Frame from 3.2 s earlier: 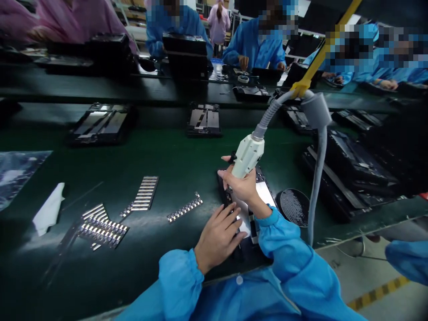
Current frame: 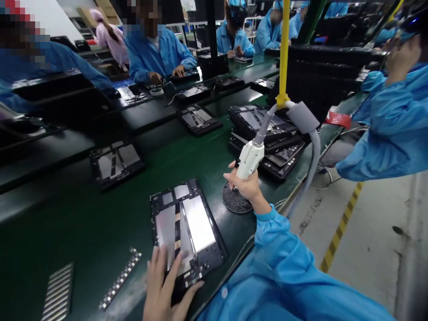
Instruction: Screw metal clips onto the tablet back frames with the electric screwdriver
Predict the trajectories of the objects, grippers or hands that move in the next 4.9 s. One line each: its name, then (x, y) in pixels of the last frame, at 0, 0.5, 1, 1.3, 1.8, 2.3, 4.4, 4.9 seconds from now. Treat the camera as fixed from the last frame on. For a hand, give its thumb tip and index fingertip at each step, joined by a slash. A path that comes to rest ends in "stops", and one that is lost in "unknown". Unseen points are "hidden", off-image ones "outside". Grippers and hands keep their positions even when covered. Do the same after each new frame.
white electric screwdriver: (249, 160) (242, 163) (250, 158) (209, 173) (175, 188) (142, 191) (240, 156) (232, 161)
black tablet back frame: (186, 230) (188, 221) (188, 227) stops
narrow strip of metal clips: (120, 279) (120, 279) (123, 275) (107, 282) (72, 299) (47, 309) hidden hidden
left hand: (192, 276)/(183, 253) (201, 265)/(201, 245) (140, 265)/(143, 259) (143, 250)/(133, 249) (141, 253)/(142, 256) (157, 226)/(161, 228) unknown
right hand: (224, 174)/(230, 170) (220, 178)/(224, 170) (214, 179)/(217, 170) (170, 205)/(174, 184) (133, 230)/(139, 205) (110, 231)/(114, 215) (218, 172)/(223, 166) (216, 174)/(218, 170)

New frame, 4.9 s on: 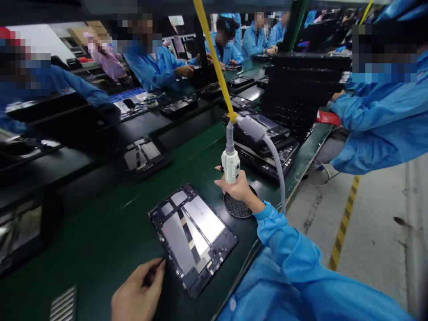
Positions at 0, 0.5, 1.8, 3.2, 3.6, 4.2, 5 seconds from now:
white electric screwdriver: (231, 167) (159, 189) (147, 200) hidden hidden (213, 161) (236, 158)
black tablet back frame: (144, 156) (144, 156) (144, 156) (144, 156) (144, 156) (156, 172) (190, 220)
right hand: (216, 180)/(218, 176) (135, 223)/(139, 209) (130, 233)/(140, 233) unknown

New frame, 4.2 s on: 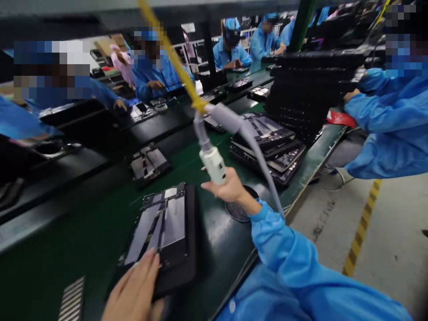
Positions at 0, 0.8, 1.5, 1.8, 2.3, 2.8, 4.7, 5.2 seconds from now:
white electric screwdriver: (213, 165) (236, 162) (237, 165) (211, 175) (140, 202) (149, 198) (238, 164) (227, 169)
black tablet back frame: (157, 173) (190, 222) (194, 233) stops
right hand: (201, 187)/(205, 180) (219, 178)/(222, 173) (216, 180)/(222, 183) (183, 200)/(185, 182) (119, 239)/(128, 233) (124, 235)/(129, 217) (215, 183)/(220, 176) (211, 185)/(216, 185)

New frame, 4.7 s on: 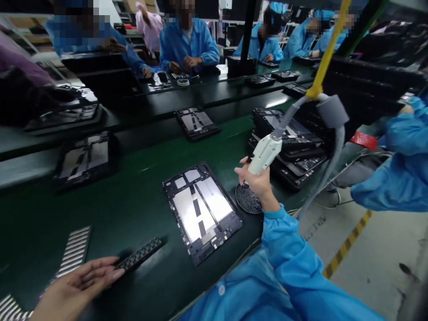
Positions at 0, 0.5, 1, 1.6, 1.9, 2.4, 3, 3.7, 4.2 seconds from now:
white electric screwdriver: (264, 155) (249, 158) (260, 153) (168, 159) (168, 161) (166, 168) (227, 158) (199, 186) (186, 188)
black tablet back frame: (201, 210) (201, 210) (201, 210) (201, 210) (201, 210) (201, 210) (166, 208) (55, 158) (55, 158)
black tablet back frame: (197, 122) (197, 122) (197, 122) (197, 122) (197, 122) (197, 122) (197, 122) (197, 122) (143, 142)
right hand: (236, 168)/(242, 163) (229, 170)/(234, 171) (224, 169)/(229, 163) (144, 185)/(148, 175) (146, 187)/(148, 177) (146, 192)/(149, 185) (188, 177)/(200, 188) (179, 201)/(181, 193) (182, 204)/(173, 189)

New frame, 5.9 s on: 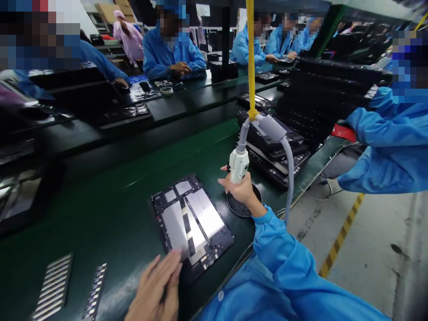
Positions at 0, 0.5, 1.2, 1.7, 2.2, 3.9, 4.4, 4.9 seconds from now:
white electric screwdriver: (238, 167) (216, 173) (154, 185) (152, 185) (149, 187) (260, 166) (249, 173) (249, 173)
narrow strip of metal clips: (95, 291) (95, 291) (95, 291) (95, 291) (95, 291) hidden hidden (131, 267)
right hand: (219, 179)/(221, 175) (179, 197)/(183, 176) (121, 217)/(127, 205) (120, 221)/(123, 200) (119, 221)/(123, 209) (229, 184)/(236, 176) (225, 186)/(229, 179) (224, 187)/(229, 180)

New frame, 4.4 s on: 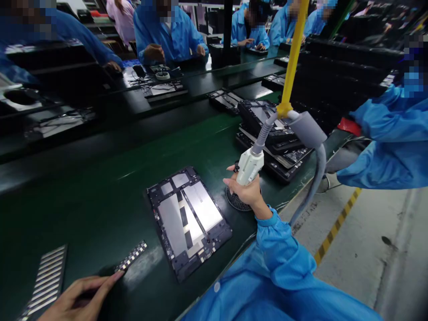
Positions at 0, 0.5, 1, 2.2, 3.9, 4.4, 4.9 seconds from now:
white electric screwdriver: (249, 167) (250, 167) (149, 167) (145, 179) hidden (222, 197) (256, 166)
black tablet back frame: (267, 123) (267, 123) (267, 123) (267, 123) (288, 111) (236, 168) (183, 226)
narrow strip of metal clips: hidden (129, 258) hidden (97, 278) stops
right hand: (224, 180)/(228, 172) (223, 180)/(228, 174) (118, 203)/(121, 189) (122, 207)/(130, 204) unknown

